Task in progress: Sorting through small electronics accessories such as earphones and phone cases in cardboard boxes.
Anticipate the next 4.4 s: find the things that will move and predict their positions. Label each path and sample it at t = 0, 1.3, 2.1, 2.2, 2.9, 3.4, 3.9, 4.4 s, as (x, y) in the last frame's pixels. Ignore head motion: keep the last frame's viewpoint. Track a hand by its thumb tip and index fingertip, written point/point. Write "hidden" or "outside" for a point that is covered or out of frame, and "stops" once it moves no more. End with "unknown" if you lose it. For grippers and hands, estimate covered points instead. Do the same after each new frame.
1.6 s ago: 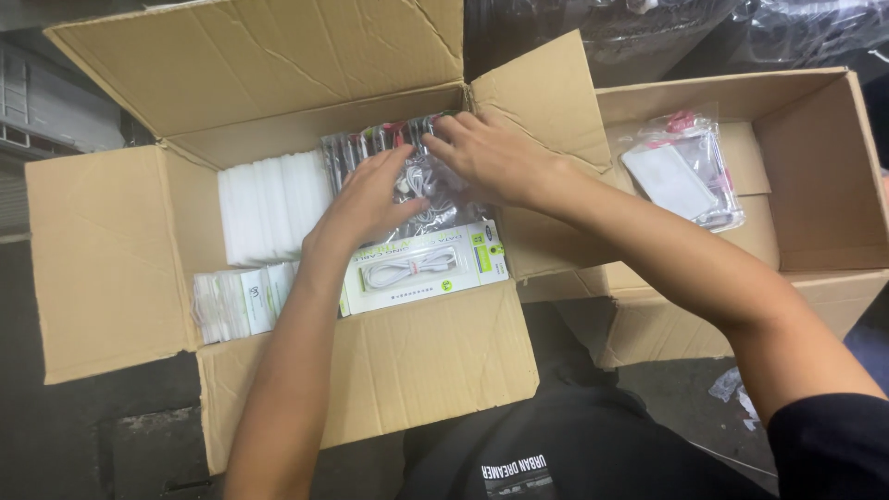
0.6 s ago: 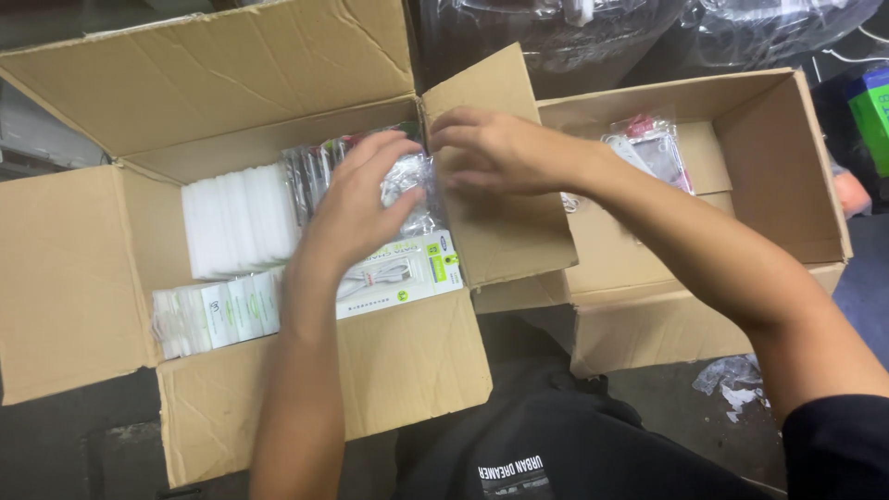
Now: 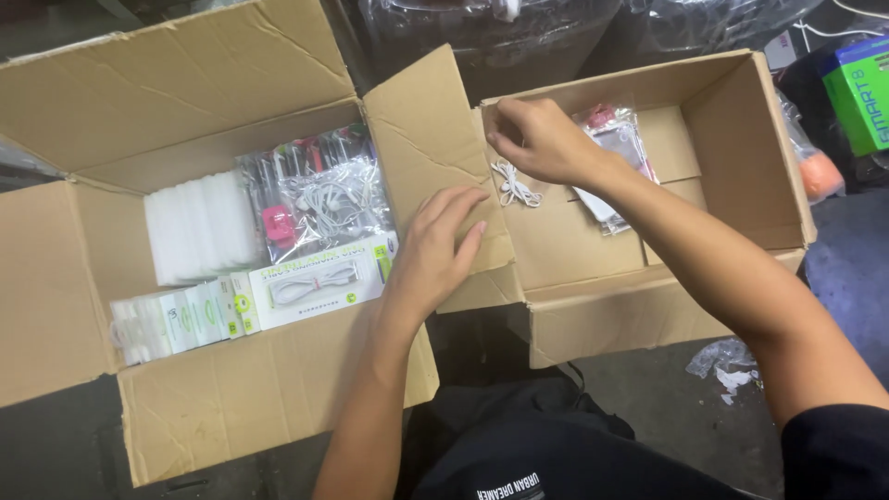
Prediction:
coiled white earphones: (515, 185) (527, 167) (498, 220) (498, 221) (500, 222) (490, 221) (436, 230) (385, 250)
clear plastic bag with pink label: (574, 156) (574, 156) (571, 122) (563, 112) (561, 116) (566, 136) (519, 179) (460, 183)
left hand: (481, 226)/(483, 194) (512, 218)/(491, 194) (487, 214)/(489, 204) (487, 214)/(489, 203) (490, 217)/(490, 205) (473, 207)/(460, 179) (440, 216)/(401, 185) (387, 221)/(391, 219)
right hand: (493, 137)/(501, 131) (537, 201)/(534, 185) (568, 147)/(565, 148) (575, 124)/(562, 147) (565, 102)/(563, 103) (586, 171)/(590, 168) (542, 196)/(548, 170) (482, 192)/(509, 132)

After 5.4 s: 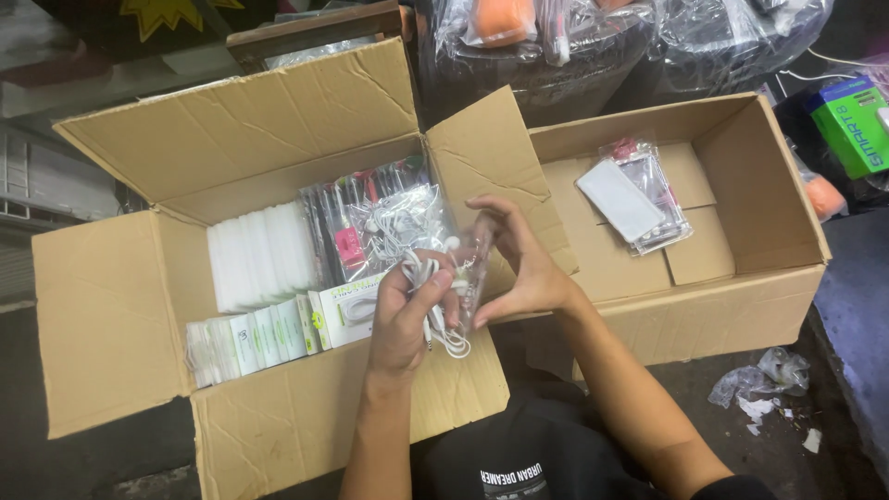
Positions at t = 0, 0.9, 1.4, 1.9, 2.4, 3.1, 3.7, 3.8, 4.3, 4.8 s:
coiled white earphones: (436, 303) (455, 251) (470, 251) (455, 267) stops
clear plastic bag with pink label: (469, 264) (532, 247) (546, 256) (514, 276) (488, 274) (487, 274) (502, 232) (504, 227) (493, 195) (489, 206)
left hand: (441, 276)/(448, 269) (461, 268)/(448, 236) (444, 241)/(444, 224) (431, 261)/(407, 227) (451, 293)/(449, 282) (429, 278)/(422, 267) (421, 241)/(420, 241) (425, 243)/(423, 243) (417, 243)/(414, 249) (428, 244)/(432, 244)
right hand: (477, 325)/(474, 202) (535, 216)/(531, 187) (522, 232)/(513, 194) (497, 263)/(482, 219) (482, 267)/(472, 224) (502, 268)/(500, 263) (551, 231)/(538, 209) (548, 221)/(536, 192) (537, 198)/(536, 198) (541, 202)/(535, 204)

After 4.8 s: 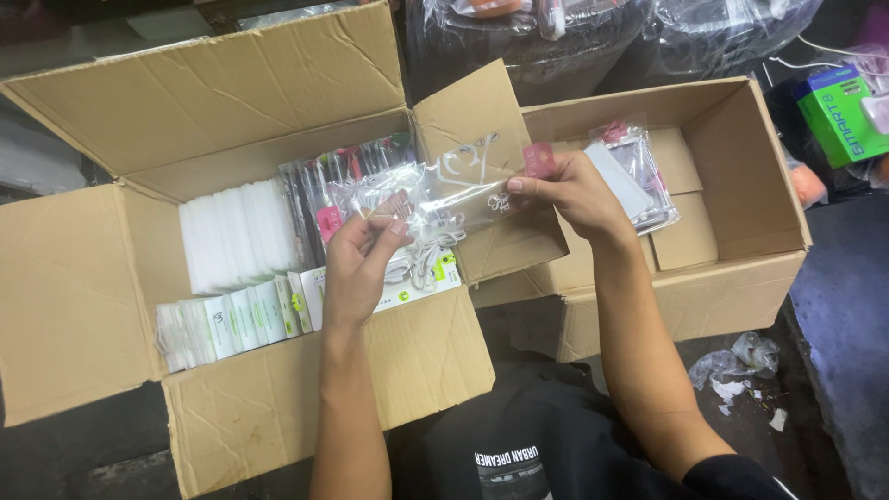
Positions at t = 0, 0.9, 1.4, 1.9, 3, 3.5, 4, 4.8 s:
coiled white earphones: (431, 249) (431, 249) (431, 249) (431, 249) (410, 241) (401, 240) (418, 226) (434, 226)
clear plastic bag with pink label: (463, 187) (467, 182) (477, 171) (500, 156) (528, 151) (521, 160) (524, 167) (520, 169)
left hand: (398, 226)/(403, 226) (405, 224)/(429, 201) (388, 212)/(412, 205) (368, 203)/(376, 199) (408, 248)/(396, 231) (390, 233)/(389, 214) (404, 230)/(401, 220) (423, 227)/(427, 222)
right hand: (516, 185)/(510, 187) (516, 176)/(503, 182) (536, 155)/(523, 157) (550, 150)/(540, 153) (591, 142)/(584, 142) (576, 147)/(572, 148) (573, 152)/(568, 157) (564, 155)/(565, 152)

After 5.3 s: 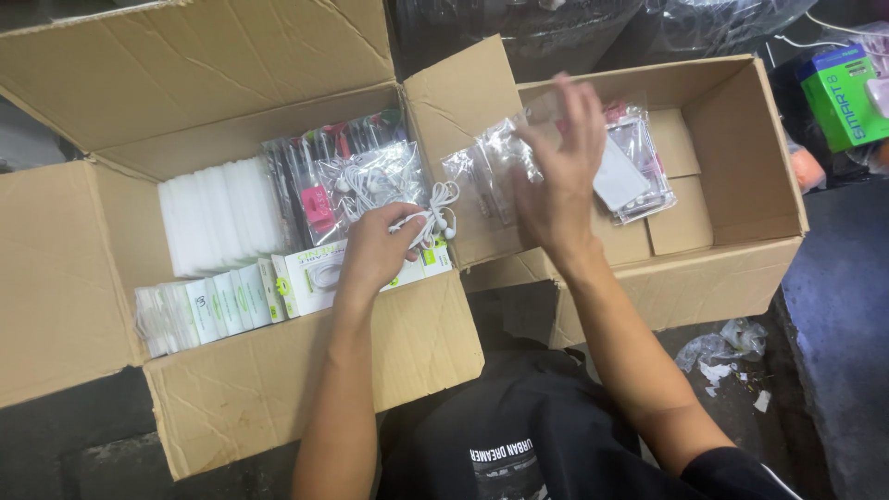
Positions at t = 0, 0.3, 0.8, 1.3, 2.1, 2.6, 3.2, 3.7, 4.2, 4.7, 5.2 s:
coiled white earphones: (433, 215) (431, 214) (434, 215) (434, 217) (425, 200) (416, 219) (413, 206) (416, 181) (427, 187) (425, 198) (443, 190)
clear plastic bag with pink label: (503, 160) (509, 154) (506, 169) (497, 176) (490, 175) (464, 161) (463, 141) (452, 128) (468, 118) (469, 138) (478, 145)
left hand: (422, 218)/(421, 213) (422, 218)/(420, 212) (424, 218)/(422, 212) (428, 219)/(426, 213) (409, 209)/(405, 194) (413, 217)/(410, 209) (410, 205)/(416, 194) (402, 202)/(397, 187) (406, 207)/(407, 189) (404, 209)/(395, 197) (424, 218)/(416, 196)
right hand: (513, 155)/(516, 134) (463, 213)/(468, 195) (460, 219)/(470, 203) (463, 199)/(470, 198) (464, 204)/(470, 194) (443, 214)/(448, 204) (426, 230)/(428, 216) (462, 200)/(472, 182) (464, 168)/(457, 151) (466, 184)/(464, 146) (493, 161)/(472, 142)

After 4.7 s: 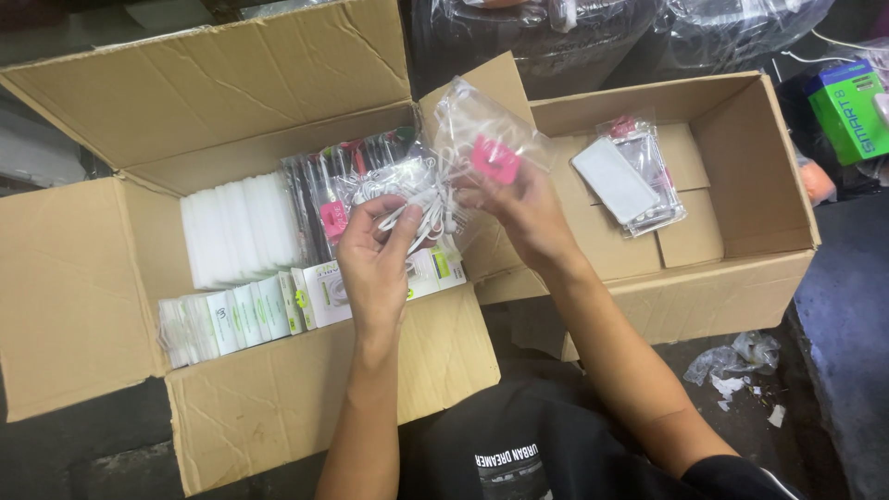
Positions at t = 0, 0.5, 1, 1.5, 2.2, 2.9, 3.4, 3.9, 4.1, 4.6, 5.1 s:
coiled white earphones: (436, 201) (453, 194) (462, 193) (473, 181) (418, 186) (453, 198) (461, 224) (463, 217) (465, 219) (455, 217) (429, 248)
clear plastic bag with pink label: (479, 143) (488, 150) (476, 152) (485, 156) (400, 157) (428, 157) (442, 185) (462, 203) (467, 199) (451, 184) (442, 227)
left hand: (415, 212)/(406, 201) (435, 221)/(427, 199) (450, 219)/(421, 183) (428, 214)/(428, 209) (391, 166)/(382, 162) (434, 188)/(426, 171) (459, 202)/(447, 171) (456, 199)/(440, 188) (457, 197)/(445, 187) (436, 196)/(435, 166) (379, 204)/(394, 184)
right hand: (476, 188)/(474, 151) (503, 166)/(482, 147) (471, 185)/(457, 175) (488, 166)/(470, 167) (457, 211)/(460, 184) (488, 162)/(492, 154) (471, 186)/(473, 174) (476, 192)/(483, 172) (476, 191)/(487, 167) (488, 182)/(487, 167) (487, 183)/(481, 181)

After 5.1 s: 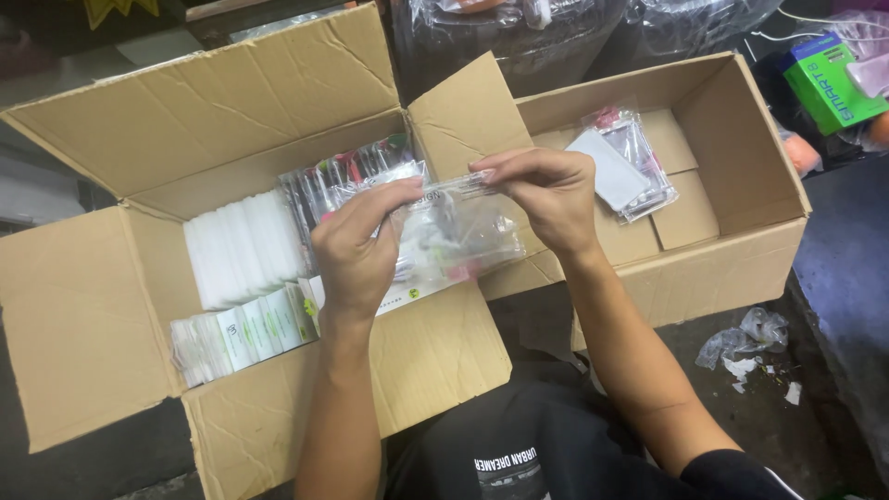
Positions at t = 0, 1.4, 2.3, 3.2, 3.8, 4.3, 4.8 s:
coiled white earphones: (447, 247) (412, 236) (411, 212) (383, 202) (386, 202) (378, 193) (373, 195)
clear plastic bag with pink label: (458, 226) (411, 223) (409, 212) (386, 194) (383, 199) (374, 192) (369, 195)
left hand: (396, 208)/(411, 187) (397, 204)/(386, 171) (405, 229)/(394, 199) (336, 226)/(333, 198) (332, 252)/(339, 203) (331, 216)/(333, 209) (338, 227)/(328, 232)
right hand: (497, 180)/(492, 179) (436, 214)/(429, 193) (425, 223)/(428, 201) (413, 207)/(445, 148) (438, 203)/(423, 181) (420, 179)/(419, 167) (402, 175)/(396, 136)

